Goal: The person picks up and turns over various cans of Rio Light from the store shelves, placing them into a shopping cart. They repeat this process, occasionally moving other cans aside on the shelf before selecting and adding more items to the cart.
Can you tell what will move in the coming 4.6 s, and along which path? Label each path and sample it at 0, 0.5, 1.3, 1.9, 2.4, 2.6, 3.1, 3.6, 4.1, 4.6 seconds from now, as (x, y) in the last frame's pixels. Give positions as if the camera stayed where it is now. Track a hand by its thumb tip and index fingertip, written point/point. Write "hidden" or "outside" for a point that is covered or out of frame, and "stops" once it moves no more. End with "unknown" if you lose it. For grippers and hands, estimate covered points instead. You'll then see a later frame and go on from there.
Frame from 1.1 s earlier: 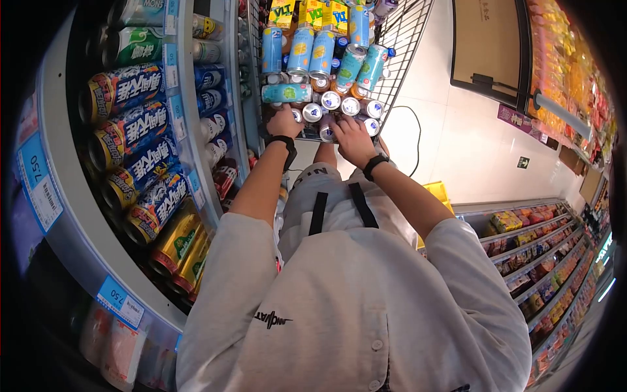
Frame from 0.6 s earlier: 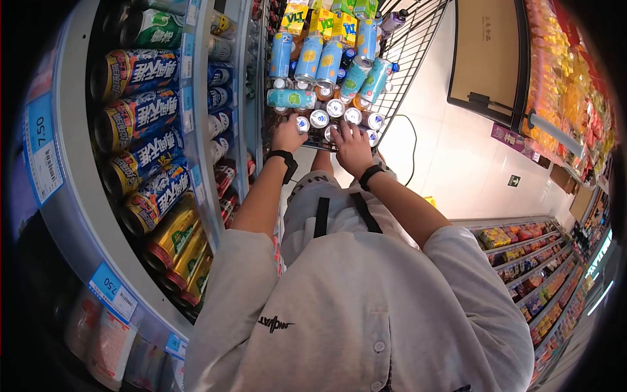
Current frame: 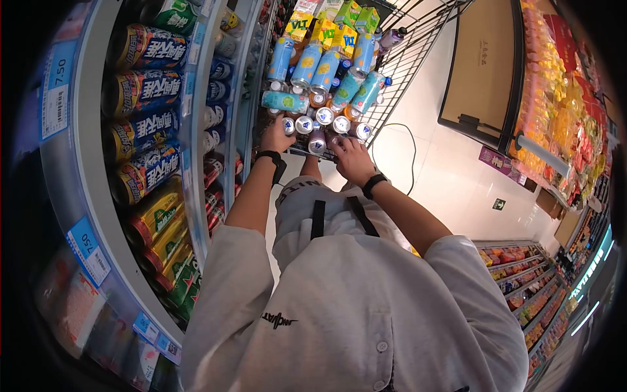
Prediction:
pink Rio can: hidden hidden outside outside outside outside (276, 331) (359, 274) (399, 237) (363, 180)
left hand: (294, 137)/(283, 114) (292, 134)/(277, 113) outside outside unknown
right hand: (341, 163)/(334, 145) (379, 168)/(373, 155) (343, 250)/(329, 246) outside outside outside (300, 351)/(299, 333) (389, 291)/(372, 273) (436, 261)/(414, 251) (400, 213)/(381, 217)

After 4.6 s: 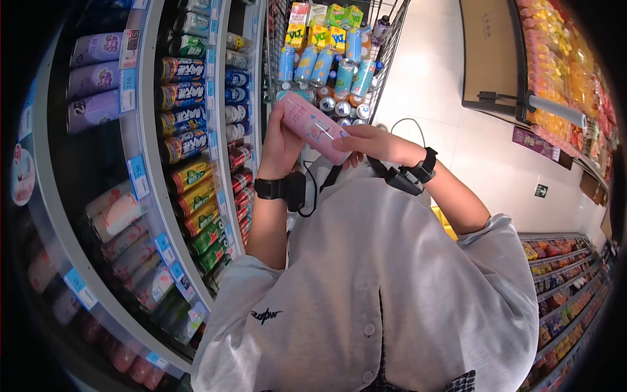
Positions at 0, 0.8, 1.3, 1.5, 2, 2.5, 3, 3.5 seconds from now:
pink Rio can: (315, 127) (288, 93) (316, 96) (342, 99) (366, 109) (343, 132) (329, 122) (296, 100)
left hand: (274, 102)/(297, 99) (256, 71)/(273, 65) (275, 83)/(296, 65) (315, 85)/(332, 66) (365, 118)/(341, 92) (344, 133)/(322, 117) (338, 135)/(320, 117) (307, 125)/(286, 113)
right hand: (335, 142)/(333, 154) (296, 114)/(303, 107) (349, 109)/(341, 122) (380, 116)/(369, 128) (411, 130)/(387, 138) (379, 151)/(357, 135) (333, 126)/(320, 108) (299, 105)/(295, 87)

